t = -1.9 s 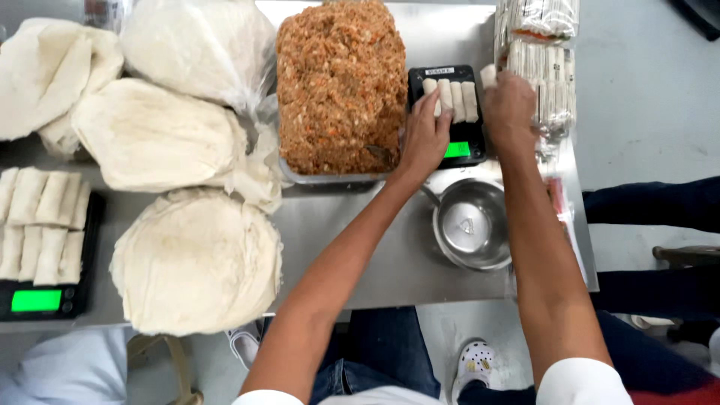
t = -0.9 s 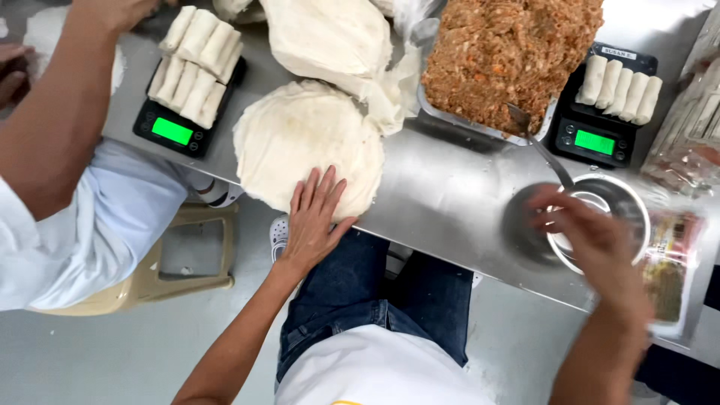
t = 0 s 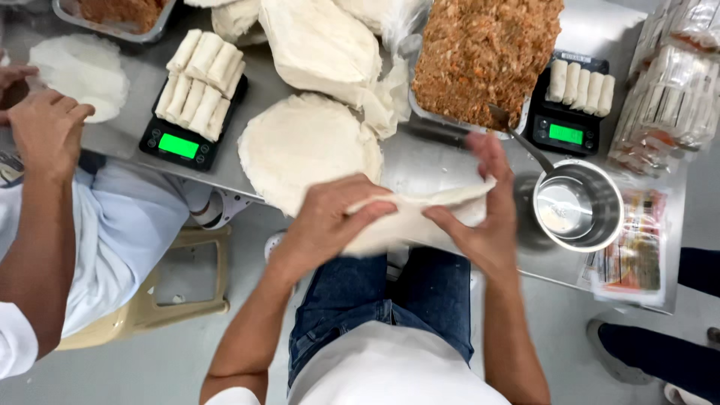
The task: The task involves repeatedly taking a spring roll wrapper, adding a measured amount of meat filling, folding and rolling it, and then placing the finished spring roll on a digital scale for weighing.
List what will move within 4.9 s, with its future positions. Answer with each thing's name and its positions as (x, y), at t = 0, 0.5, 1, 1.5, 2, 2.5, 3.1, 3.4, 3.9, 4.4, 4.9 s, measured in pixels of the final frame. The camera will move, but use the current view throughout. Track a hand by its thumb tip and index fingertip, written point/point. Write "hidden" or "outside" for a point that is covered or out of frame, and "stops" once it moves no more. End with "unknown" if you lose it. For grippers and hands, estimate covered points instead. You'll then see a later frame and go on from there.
small bunch of round wrappers: (414, 216) (438, 194) (443, 194) (448, 196) (438, 203) (435, 214) (422, 219) (312, 158) stops
thin spring roll wrapper: hidden hidden hidden hidden hidden hidden hidden (450, 204) (455, 184) (453, 185) (457, 200)
left hand: (387, 192)/(388, 192) (390, 189)/(409, 189) (419, 213)/(413, 197) (416, 221)/(412, 189) (409, 205)/(411, 166) (407, 191)/(427, 162) (390, 179)/(409, 155) (280, 144)/(263, 118) (387, 160)/(438, 168) (425, 229)/(424, 217) (427, 191)/(423, 169)
right hand: (423, 216)/(468, 153) (434, 251)/(436, 231) (421, 224)/(419, 221) (445, 209)/(436, 210) (455, 209)/(447, 194) (473, 198)/(477, 189) (475, 186)/(480, 181) (490, 193)/(495, 199) (474, 168)/(460, 163) (454, 219)/(450, 211) (451, 230)/(449, 214)

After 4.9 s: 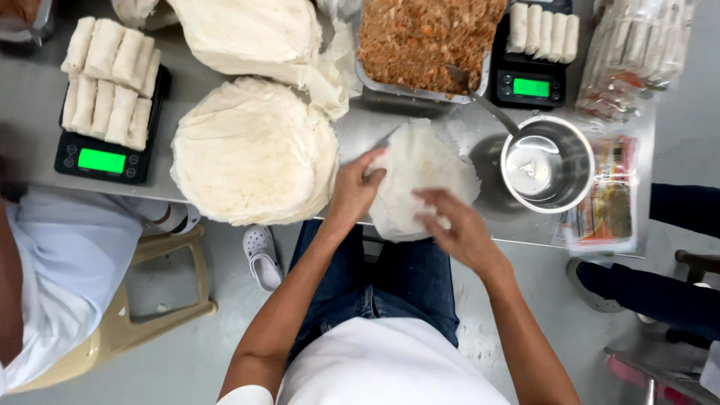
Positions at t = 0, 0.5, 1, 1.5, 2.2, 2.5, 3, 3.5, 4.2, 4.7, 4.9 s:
thin spring roll wrapper: (421, 180) (429, 145) (422, 160) (425, 162) (411, 184) (411, 183) (399, 191) (419, 142) (419, 163) stops
left hand: (388, 174)/(382, 150) (331, 158)/(357, 153) (377, 181)/(378, 168) (384, 191)/(386, 178) (374, 162)/(377, 153) (375, 172)/(380, 162) (371, 171)/(371, 154) (328, 163)/(350, 152) (389, 193)/(380, 169) (387, 185)/(384, 169) (386, 200)/(383, 180)
right hand: (418, 214)/(413, 197) (438, 207)/(428, 195) (386, 186)/(390, 176) (386, 191)/(392, 185) (396, 201)/(391, 199) (383, 178)/(391, 176) (417, 165)/(413, 149) (424, 213)/(412, 202) (400, 193)/(395, 188) (402, 205)/(402, 199) (402, 204)/(397, 203)

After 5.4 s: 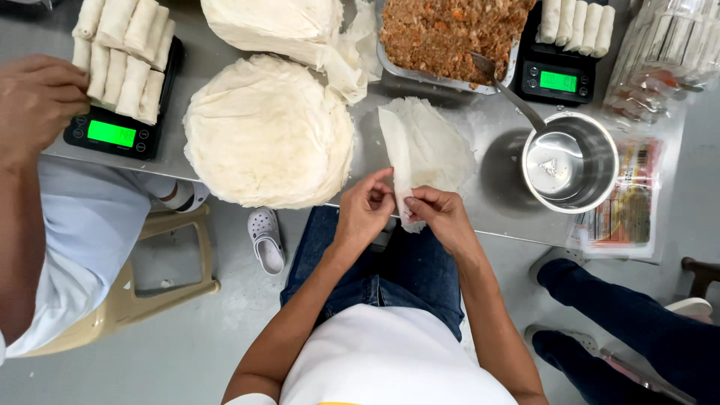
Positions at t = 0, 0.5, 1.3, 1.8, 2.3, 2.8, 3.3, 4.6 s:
thin spring roll wrapper: (424, 155) (424, 153) (428, 153) (423, 157) (416, 171) (409, 178) (409, 177) (424, 170)
left hand: (392, 197)/(389, 169) (387, 185)/(386, 163) (389, 180)/(386, 160) (380, 164)/(385, 153) (387, 160)/(389, 146) (391, 157)/(394, 147) (395, 160)/(391, 145) (381, 146)/(398, 124)
right hand: (407, 200)/(403, 197) (398, 185)/(395, 183) (398, 173)/(402, 160) (421, 174)/(416, 161) (430, 171)/(421, 159) (409, 158)/(407, 152) (413, 152)/(413, 145) (444, 152)/(438, 138)

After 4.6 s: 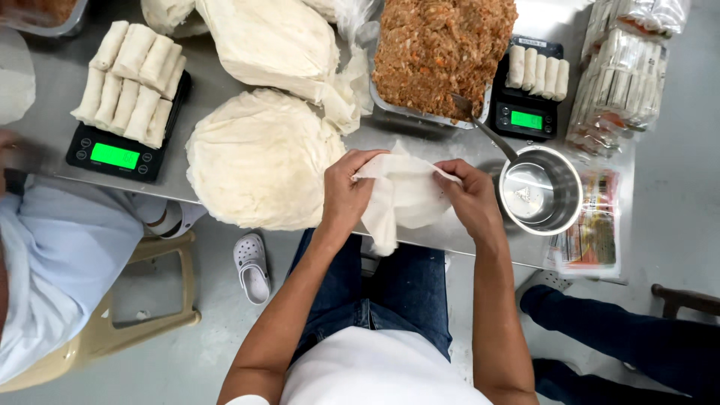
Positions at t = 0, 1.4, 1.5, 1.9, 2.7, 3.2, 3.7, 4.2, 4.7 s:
metal fork: (487, 130) (491, 127) (487, 126) (500, 92) (438, 218) (429, 213) (487, 119) (489, 125) (489, 125)
thin spring roll wrapper: (414, 194) (399, 176) (403, 186) (403, 186) (403, 186) (403, 186) (403, 186) (405, 176) (403, 179)
thin spring roll wrapper: (380, 211) (269, 157) stops
left hand: (376, 171)/(392, 151) (450, 222)/(442, 190) (453, 195)/(445, 164) (430, 218)/(416, 177) (405, 234)/(384, 174) (396, 232)/(384, 179) (386, 247)/(386, 236) (396, 203)/(399, 185) (414, 213)/(415, 204)
right hand: (432, 178)/(426, 165) (505, 155)/(494, 144) (490, 137)/(492, 122) (503, 113)/(500, 105) (451, 222)/(441, 210) (444, 229)/(435, 225) (491, 147)/(479, 139) (401, 209)/(393, 202) (442, 218)/(449, 211)

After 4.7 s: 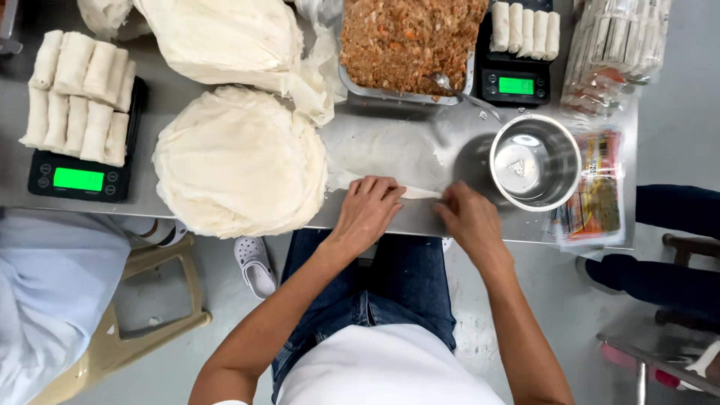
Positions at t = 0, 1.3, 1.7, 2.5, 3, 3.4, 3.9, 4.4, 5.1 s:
thin spring roll wrapper: (388, 166) (388, 189) (386, 192) (388, 194) (391, 181) (391, 180) (388, 169) (393, 160) (529, 63)
left hand: (401, 203)/(402, 193) (392, 220)/(391, 212) (396, 227)/(394, 210) (376, 218)/(376, 209) (385, 201)/(380, 200) (386, 197)/(383, 189) (382, 177)/(385, 167) (390, 172)/(391, 151) (388, 209)/(394, 174)
right hand: (432, 205)/(439, 196) (478, 167)/(456, 156) (413, 160)/(383, 155) (398, 222)/(398, 213) (398, 206)/(400, 199) (397, 192)/(394, 187) (398, 175)/(394, 170) (400, 158)/(391, 153) (526, 95)/(534, 84)

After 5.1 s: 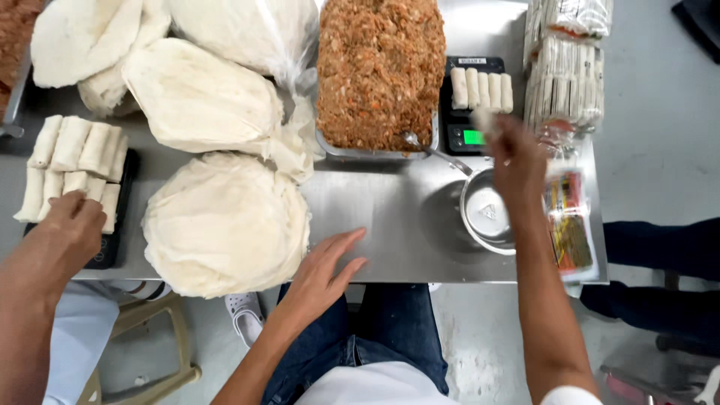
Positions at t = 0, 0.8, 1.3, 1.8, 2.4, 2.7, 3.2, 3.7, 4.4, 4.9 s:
metal fork: (441, 156) (441, 156) (441, 156) (428, 142) (424, 149) (423, 221) (409, 251) (437, 156) (428, 201) (422, 233)
thin spring roll wrapper: (485, 120) (499, 94) stops
thin spring roll wrapper: (228, 225) (321, 266) (371, 230) stops
dollop of meat filling: hidden hidden hidden hidden hidden (388, 210) (369, 247) stops
left hand: (363, 262)/(367, 229) (281, 222)/(301, 218) (334, 271)/(358, 250) (397, 253)/(385, 209) (385, 269)/(376, 233) (376, 262)/(350, 218) (377, 274)/(358, 221) (376, 276)/(357, 221) (370, 297)/(357, 241) (374, 296)/(349, 239)
right hand: (485, 148)/(491, 138) (342, 261)/(335, 219) (428, 252)/(395, 240) (433, 149)/(428, 144) (434, 160)/(425, 152) (446, 227)/(437, 216) (427, 253)/(420, 247) (447, 167)/(445, 156) (443, 219)/(436, 213) (440, 247)/(432, 236)

